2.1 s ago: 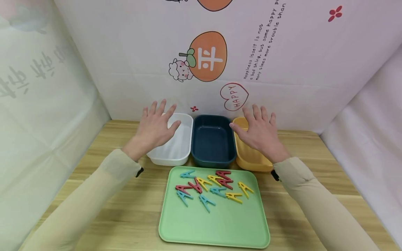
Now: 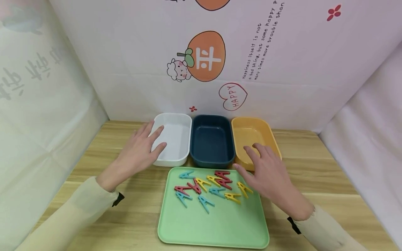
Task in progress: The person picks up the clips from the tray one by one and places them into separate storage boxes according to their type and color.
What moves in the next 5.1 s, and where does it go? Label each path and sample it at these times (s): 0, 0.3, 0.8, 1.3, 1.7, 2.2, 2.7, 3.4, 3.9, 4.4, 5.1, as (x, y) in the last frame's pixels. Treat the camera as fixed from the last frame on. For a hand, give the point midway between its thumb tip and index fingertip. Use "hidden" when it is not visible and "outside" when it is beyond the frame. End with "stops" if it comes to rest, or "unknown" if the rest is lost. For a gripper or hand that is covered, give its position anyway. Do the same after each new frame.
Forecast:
left hand: (167, 135) (162, 140) (156, 147) (154, 150) (152, 152) (153, 155) stops
right hand: (244, 157) (242, 165) (241, 178) (241, 189) (241, 194) (240, 201) (241, 203) (242, 203) (244, 203) stops

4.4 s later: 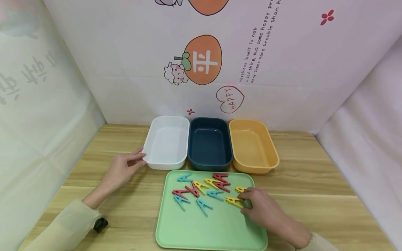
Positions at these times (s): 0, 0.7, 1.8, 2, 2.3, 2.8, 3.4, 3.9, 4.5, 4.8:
yellow clothespin: (234, 202) (235, 203) (237, 202) (237, 203) (237, 201) (237, 193) (236, 182) (232, 168) (223, 151) (212, 143)
right hand: (243, 207) (244, 206) (246, 202) (246, 203) (246, 202) (247, 195) (246, 183) (243, 169) (233, 152) (223, 144)

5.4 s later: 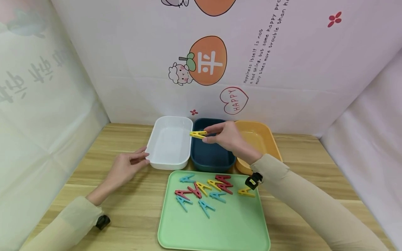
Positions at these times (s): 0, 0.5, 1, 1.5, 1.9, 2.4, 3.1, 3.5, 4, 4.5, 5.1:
yellow clothespin: (199, 134) (184, 133) (174, 138) (171, 138) (167, 139) (167, 142) (168, 149) stops
right hand: (207, 136) (194, 134) (183, 138) (179, 138) (174, 139) (174, 142) (178, 140) (192, 145) (218, 168) (238, 182) (247, 193)

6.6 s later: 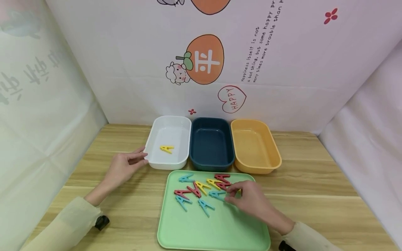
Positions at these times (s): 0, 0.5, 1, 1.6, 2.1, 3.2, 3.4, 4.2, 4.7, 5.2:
light blue clothespin: (217, 195) (217, 195) (219, 198) (220, 199) (226, 202) (229, 201) (230, 201) (230, 201) (231, 200) (234, 192)
right hand: (229, 197) (227, 201) (229, 204) (227, 203) (234, 206) (238, 203) (239, 202) (238, 203) (240, 201) (243, 193)

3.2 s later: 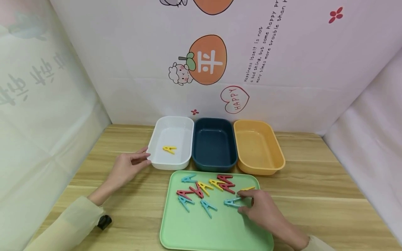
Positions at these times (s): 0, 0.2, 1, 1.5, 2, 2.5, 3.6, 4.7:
light blue clothespin: (232, 202) (232, 202) (232, 202) (234, 201) (236, 193) (240, 178) (233, 144) (212, 138)
right hand: (240, 204) (241, 204) (241, 204) (243, 203) (246, 194) (251, 178) (242, 146) (220, 138)

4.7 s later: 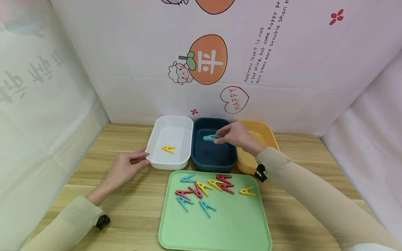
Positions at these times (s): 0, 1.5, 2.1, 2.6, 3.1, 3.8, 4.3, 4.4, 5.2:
light blue clothespin: (211, 138) (214, 150) stops
right hand: (220, 138) (218, 140) (230, 152) (236, 173) (241, 190) (248, 197) (248, 200) (247, 200) (243, 199)

